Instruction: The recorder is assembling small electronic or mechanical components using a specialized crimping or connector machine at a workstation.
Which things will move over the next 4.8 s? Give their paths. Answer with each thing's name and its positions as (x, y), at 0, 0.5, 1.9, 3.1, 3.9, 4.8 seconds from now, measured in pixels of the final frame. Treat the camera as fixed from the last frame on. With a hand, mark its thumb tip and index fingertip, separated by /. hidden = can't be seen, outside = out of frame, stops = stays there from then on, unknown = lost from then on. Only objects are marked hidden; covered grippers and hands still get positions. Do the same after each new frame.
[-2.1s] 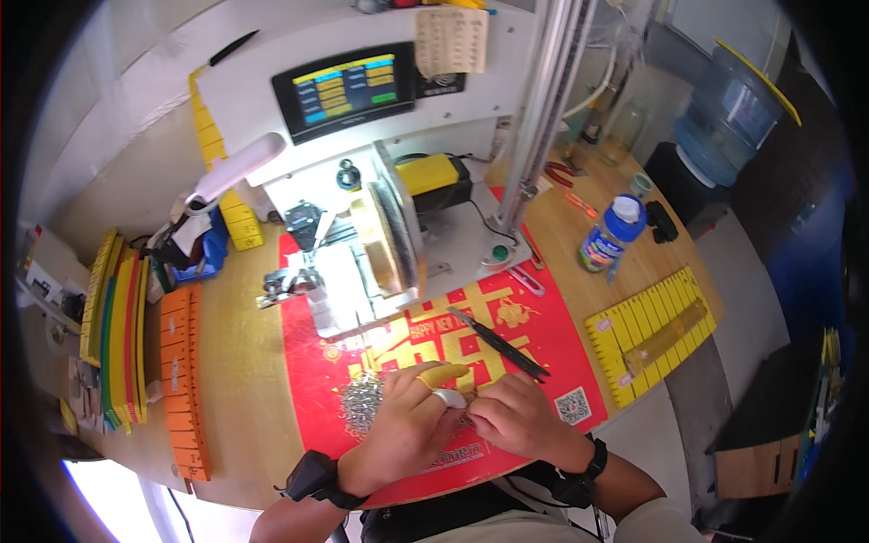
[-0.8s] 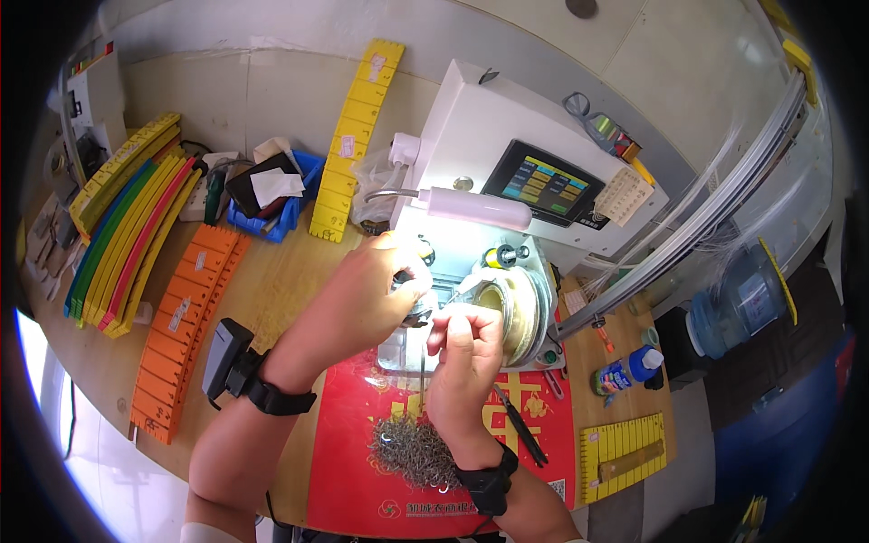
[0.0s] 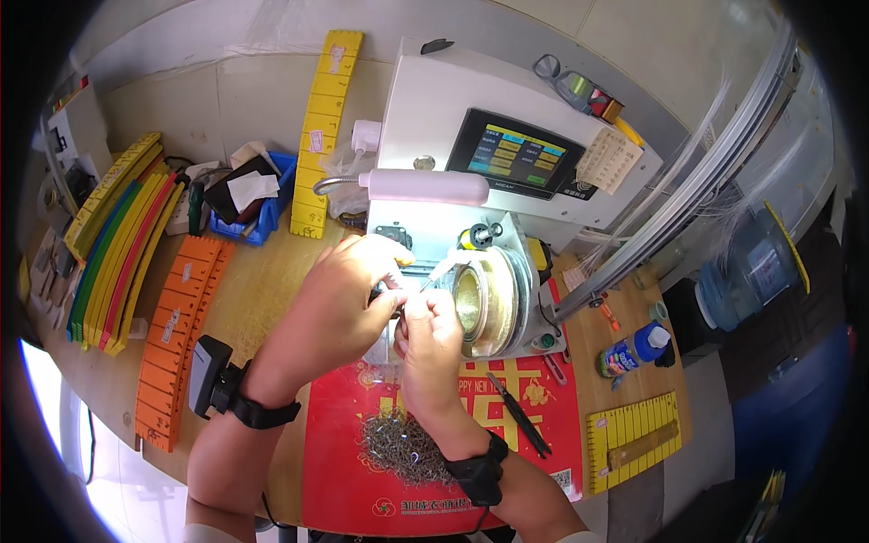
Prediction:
small yellow thread snips: (395, 252) hidden (378, 365) (317, 336) (397, 249) (409, 239)
left hand: (399, 296)/(402, 272) (349, 340)/(331, 330) (392, 324)/(386, 335) (321, 297)/(323, 307) (388, 287)/(403, 285) (395, 286)/(407, 277)
right hand: (412, 297)/(410, 307) (409, 295)/(410, 306) (426, 449)/(440, 444) (434, 435)/(442, 434) (391, 285)/(380, 282) (388, 278)/(381, 275)

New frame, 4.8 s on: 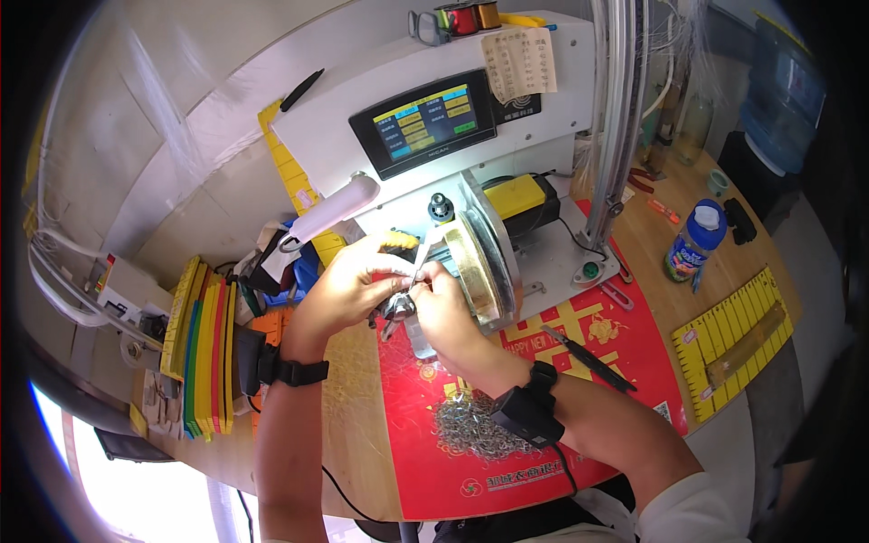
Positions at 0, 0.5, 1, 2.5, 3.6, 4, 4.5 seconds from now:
small yellow thread snips: (399, 240) (425, 365) hidden hidden hidden hidden hidden
left hand: (406, 285)/(414, 273) (417, 337)/(419, 337) (412, 342)/(413, 342) (407, 344)/(408, 343) (377, 336)/(384, 340) stops
right hand: (411, 279)/(405, 279) (471, 382)/(461, 370) (477, 373)/(462, 362) (492, 376)/(476, 357) (568, 278)/(566, 303) stops

